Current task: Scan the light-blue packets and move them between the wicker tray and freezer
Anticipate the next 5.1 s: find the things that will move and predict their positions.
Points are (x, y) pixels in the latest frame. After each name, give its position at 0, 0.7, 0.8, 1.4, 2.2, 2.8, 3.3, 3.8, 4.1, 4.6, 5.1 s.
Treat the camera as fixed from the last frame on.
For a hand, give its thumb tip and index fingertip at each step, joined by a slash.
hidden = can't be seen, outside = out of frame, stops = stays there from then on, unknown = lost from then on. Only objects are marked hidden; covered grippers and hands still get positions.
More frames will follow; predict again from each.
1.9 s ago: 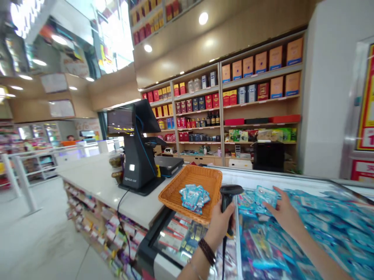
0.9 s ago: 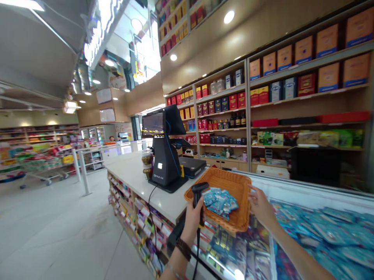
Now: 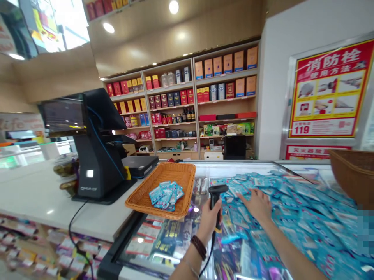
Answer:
black handheld barcode scanner: (215, 196) (219, 200) (221, 202) (224, 204) (224, 206) (225, 205) (219, 201) (153, 189) (136, 196) (154, 192) (209, 187)
light-blue packet: hidden (238, 190) (240, 191) (240, 192) (241, 192) (241, 193) (241, 191) (199, 178) (176, 185) hidden hidden
left hand: (222, 198)/(219, 205) (226, 205)/(223, 209) (230, 208)/(224, 212) (231, 211)/(224, 215) (231, 213)/(226, 216) (232, 214)/(226, 217) (224, 208)/(220, 211) (160, 189)/(159, 199) (143, 196)/(143, 207) (161, 194)/(160, 204) (216, 191)/(213, 198)
right hand: (240, 193)/(248, 190) (245, 187)/(247, 187) (247, 187)/(249, 187) (247, 188)/(248, 187) (248, 189)/(249, 189) (248, 188)/(249, 188) (247, 187)/(249, 187) (199, 174)/(204, 174) (177, 178)/(183, 178) (204, 180)/(204, 178) (249, 194)/(252, 193)

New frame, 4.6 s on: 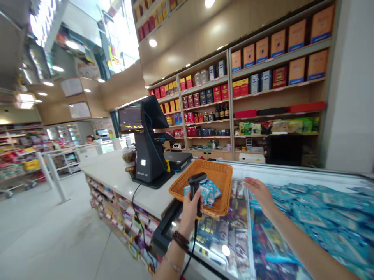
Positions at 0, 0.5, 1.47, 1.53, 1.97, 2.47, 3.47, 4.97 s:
black handheld barcode scanner: (195, 184) (254, 191) (277, 210) (277, 210) (279, 213) (234, 186) (191, 186) (269, 207)
left hand: (202, 187)/(200, 197) (266, 196)/(260, 204) (290, 218)/(281, 224) (290, 219)/(281, 224) (290, 221)/(282, 225) (242, 189)/(238, 197) (198, 189)/(196, 199) (281, 213)/(275, 219)
right hand: (245, 183)/(245, 180) (314, 211)/(320, 211) (312, 208)/(315, 213) stops

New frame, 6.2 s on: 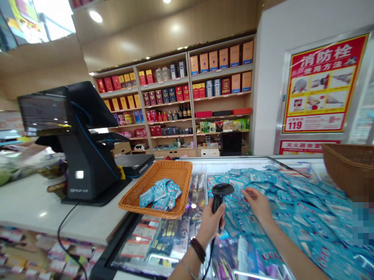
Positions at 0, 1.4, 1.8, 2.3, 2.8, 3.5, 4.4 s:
black handheld barcode scanner: (219, 196) (135, 200) (186, 189) (214, 187) (222, 195) (226, 197) (227, 199)
light-blue packet: hidden hidden hidden (235, 197) (241, 191) stops
left hand: (226, 202)/(221, 207) (143, 201)/(143, 212) (193, 192)/(191, 198) (222, 189)/(219, 197) (230, 199)/(226, 205) (234, 202)/(230, 206) (235, 205)/(232, 207)
right hand: (241, 188)/(244, 190) (189, 180)/(190, 177) (233, 185)/(234, 186) (233, 199)/(237, 195) (244, 187)/(245, 185) stops

